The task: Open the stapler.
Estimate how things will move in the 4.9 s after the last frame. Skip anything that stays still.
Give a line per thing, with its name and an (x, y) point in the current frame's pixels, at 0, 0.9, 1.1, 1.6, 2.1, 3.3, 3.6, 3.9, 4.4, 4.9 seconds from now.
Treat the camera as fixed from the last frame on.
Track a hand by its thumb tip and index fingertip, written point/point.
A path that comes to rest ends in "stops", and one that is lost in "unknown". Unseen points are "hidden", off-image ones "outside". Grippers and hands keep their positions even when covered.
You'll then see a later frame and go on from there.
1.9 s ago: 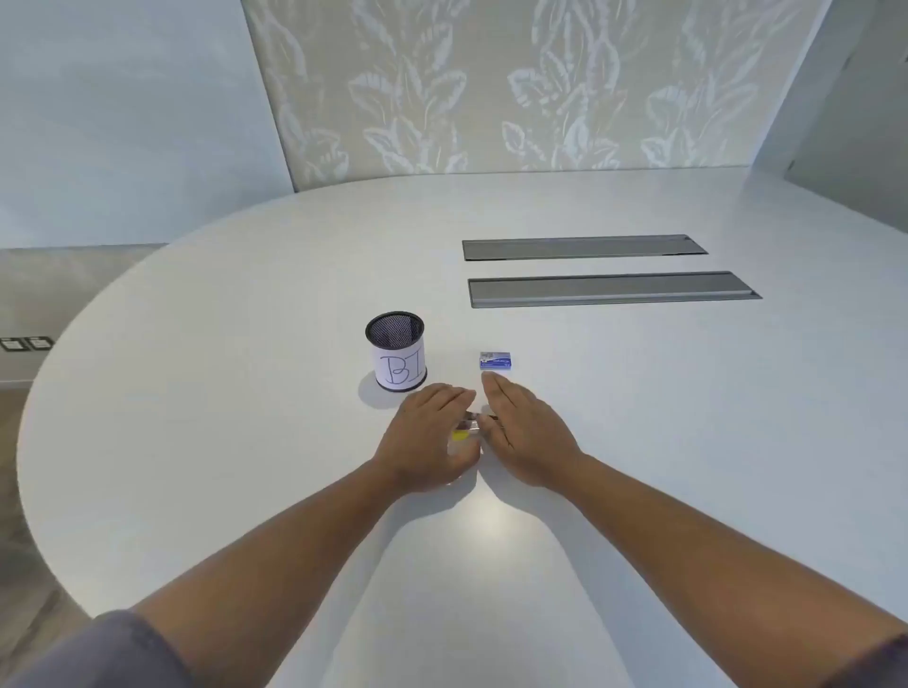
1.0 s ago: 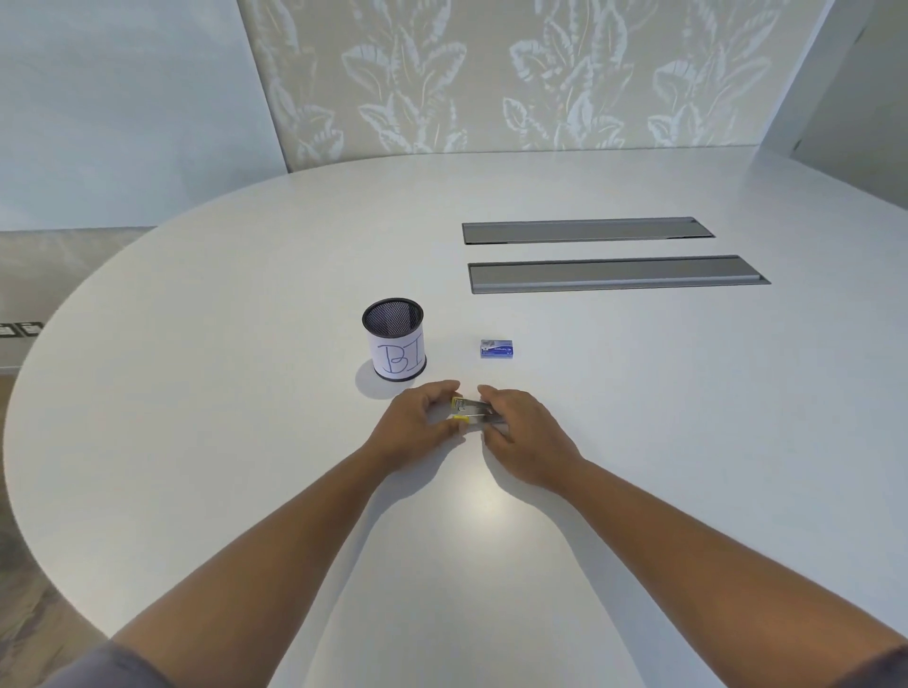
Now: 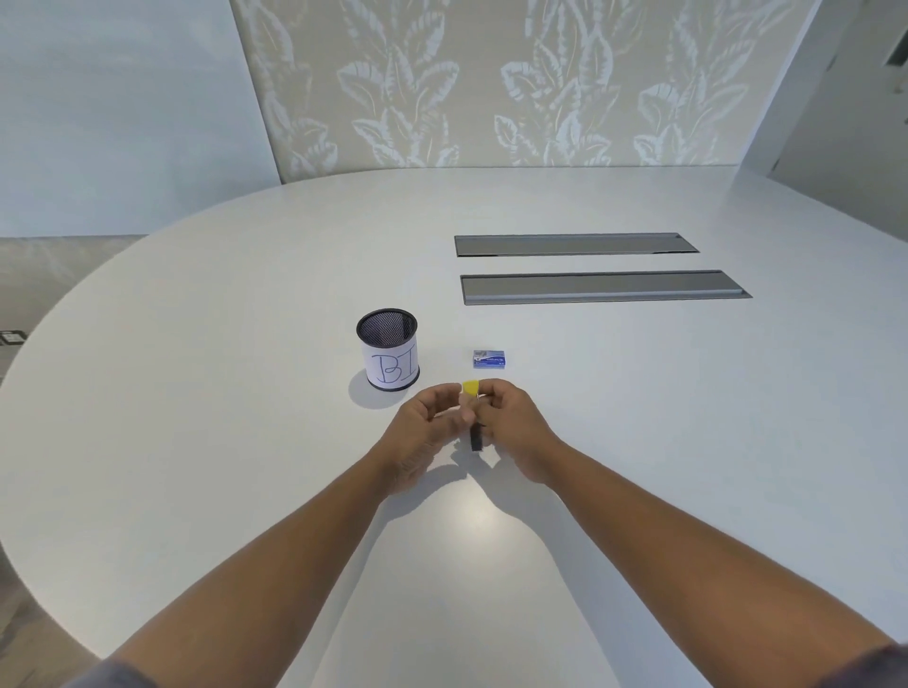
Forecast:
left hand: (475, 419)/(471, 394) (480, 415)/(482, 405) (481, 418)/(480, 406) (480, 418)/(481, 405) (485, 416)/(483, 411) (453, 415)/(452, 430) stops
right hand: (461, 398)/(463, 397) (488, 372)/(467, 387) (489, 376)/(468, 390) (489, 375)/(466, 388) (481, 378)/(465, 388) (451, 422)/(482, 424) (449, 425)/(472, 417) (454, 422)/(481, 424) (452, 421)/(478, 424) (452, 422)/(471, 407)

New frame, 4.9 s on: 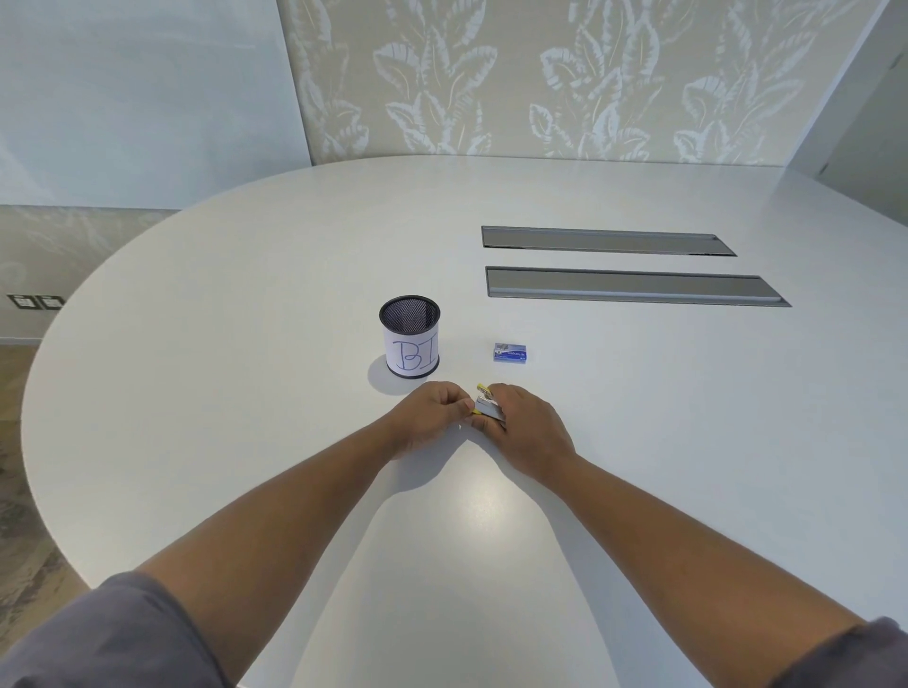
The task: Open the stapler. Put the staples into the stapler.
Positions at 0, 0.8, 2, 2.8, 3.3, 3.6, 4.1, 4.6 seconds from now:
yellow and metal stapler: (488, 406) (488, 408) (508, 400) (494, 411) (492, 412) (489, 418) (477, 420) (486, 421)
left hand: (470, 402)/(469, 417) (469, 403)/(470, 419) (468, 382)/(466, 395) (480, 369)/(480, 398) (460, 378)/(468, 399) (452, 365)/(464, 390) (446, 371)/(461, 377) (454, 377)/(470, 374)
right hand: (469, 414)/(489, 400) (469, 413)/(496, 418) (506, 379)/(497, 395) (496, 366)/(492, 395) (527, 367)/(514, 388) (528, 370)/(518, 386) (503, 416)/(530, 415) (493, 444)/(493, 423)

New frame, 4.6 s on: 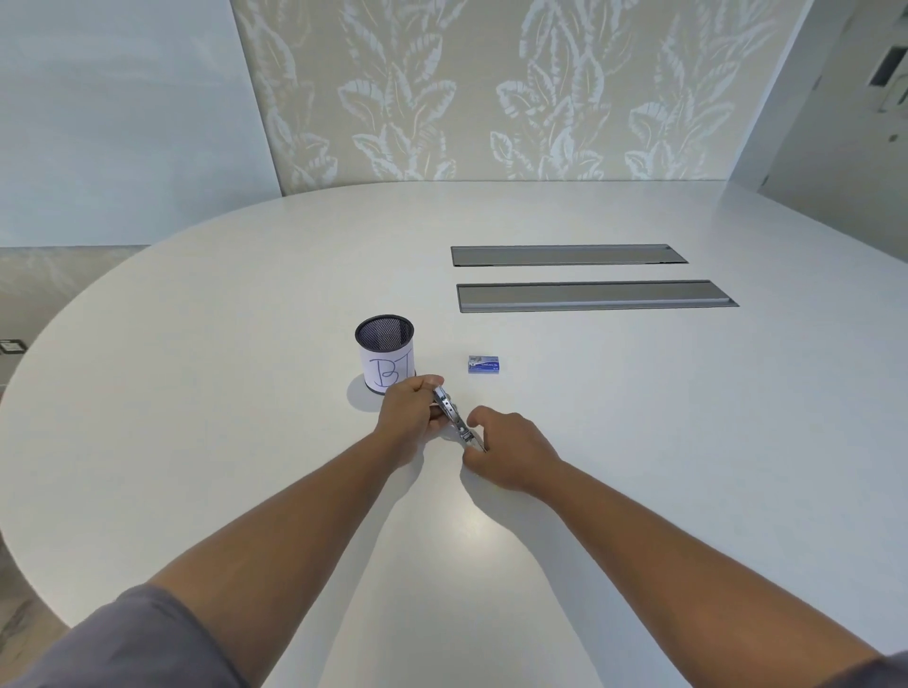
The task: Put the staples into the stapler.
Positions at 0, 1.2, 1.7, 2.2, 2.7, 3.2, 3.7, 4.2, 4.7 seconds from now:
yellow and metal stapler: (464, 430) (464, 419) (464, 420) (465, 449) stops
left hand: (430, 389)/(446, 386) (460, 394)/(465, 397) (455, 397)/(464, 397) (451, 396)/(457, 387) (452, 398)/(458, 397) (449, 398)/(453, 404) (453, 390)/(440, 405) (461, 399)/(462, 401) (460, 416)/(459, 400)
right hand: (471, 451)/(470, 431) (473, 417)/(474, 428) (463, 413)/(474, 426) (458, 430)/(456, 399) (460, 430)/(463, 415) (464, 431)/(464, 412) (466, 437)/(465, 427) stops

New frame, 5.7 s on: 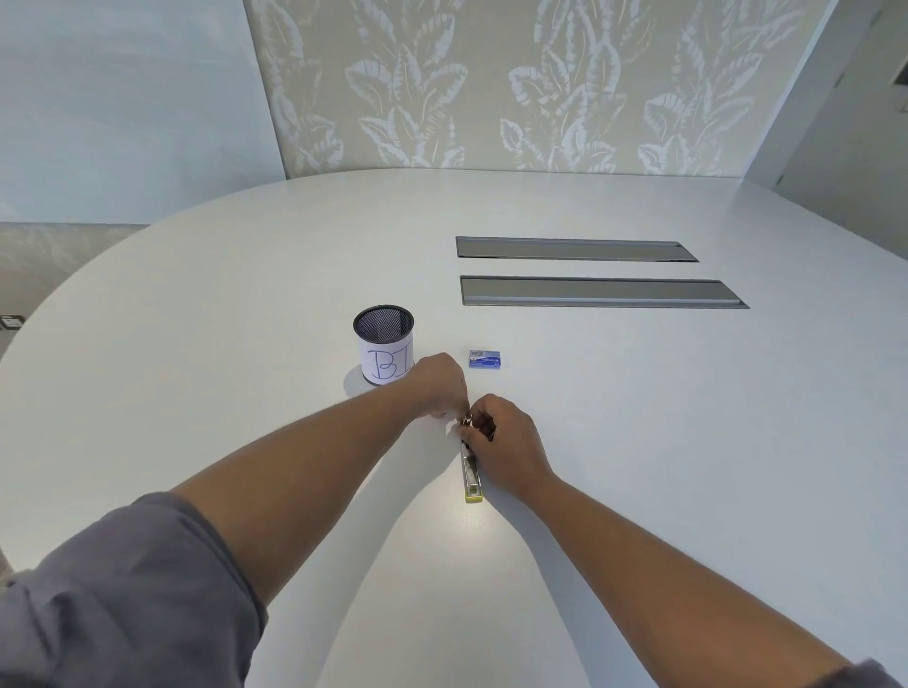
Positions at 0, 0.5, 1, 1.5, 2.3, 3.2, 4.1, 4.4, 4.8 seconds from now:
left hand: (455, 409)/(458, 406) (460, 408)/(460, 397) (436, 329)/(445, 325) (371, 331)/(386, 326) (470, 360)/(471, 349) (485, 364)/(482, 352) (471, 366)/(469, 353) stops
right hand: (462, 429)/(475, 428) (464, 430)/(471, 424) (467, 422)/(458, 416) (469, 425)/(459, 417) (493, 406)/(488, 387) (498, 369)/(501, 349) (501, 368)/(493, 354) (508, 361)/(499, 356) (506, 358)/(498, 358)

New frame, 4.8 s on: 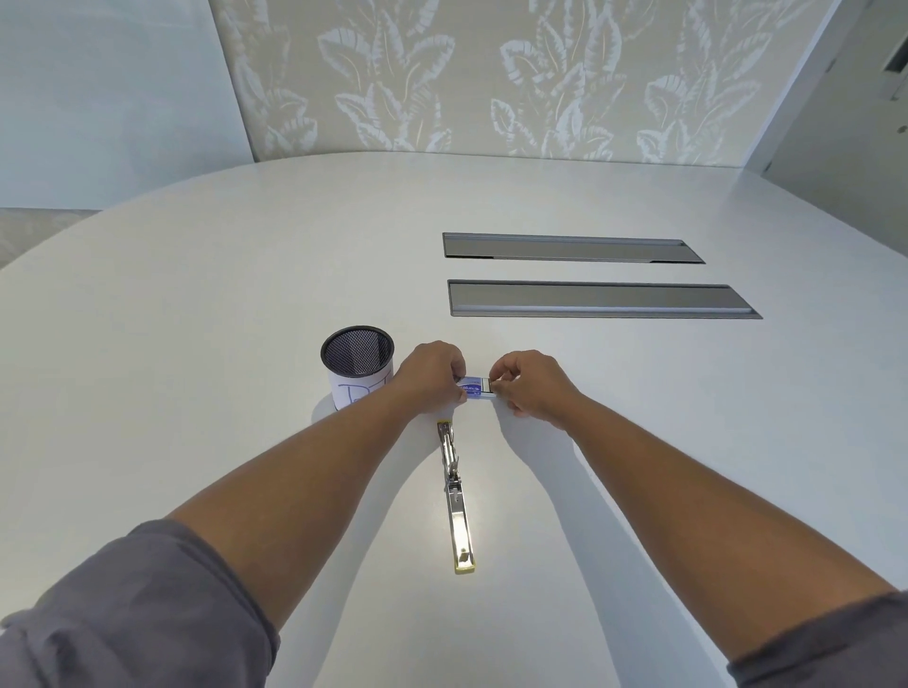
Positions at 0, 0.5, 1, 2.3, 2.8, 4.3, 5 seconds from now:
right hand: (502, 385)/(493, 385) (500, 384)/(497, 385) (496, 385)/(494, 384) (491, 423)/(486, 422) (512, 400)/(507, 382) (488, 395)/(489, 382) (488, 396)/(493, 386)

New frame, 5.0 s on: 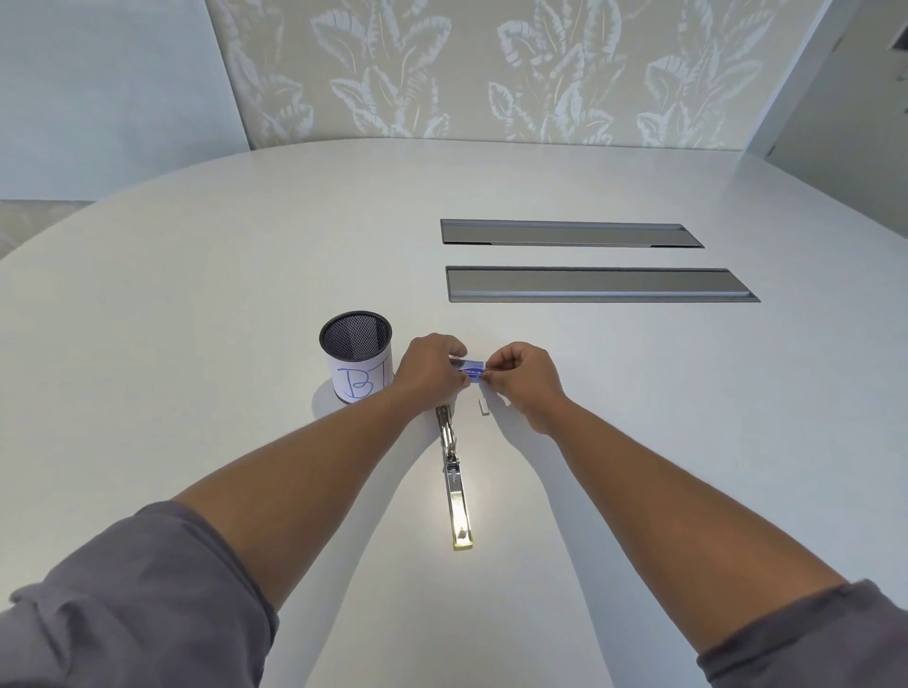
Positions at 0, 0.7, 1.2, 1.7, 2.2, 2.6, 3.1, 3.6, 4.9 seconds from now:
short strip of staples: (482, 406) hidden hidden hidden hidden (453, 418) hidden hidden hidden
left hand: (465, 381)/(462, 356) (492, 414)/(492, 398) (465, 397)/(467, 384) (445, 425)/(444, 400) (447, 428)/(452, 420) (447, 429)/(452, 420) (450, 435)/(452, 429) (444, 443)/(443, 412) (444, 422)/(447, 411)
right hand: (485, 380)/(490, 370) (509, 415)/(504, 402) (490, 431)/(484, 427) (450, 454)/(448, 452) (450, 457)/(454, 452) (451, 457)/(456, 453) (450, 455)/(454, 449) (451, 456)/(458, 452) (452, 444)/(449, 444)

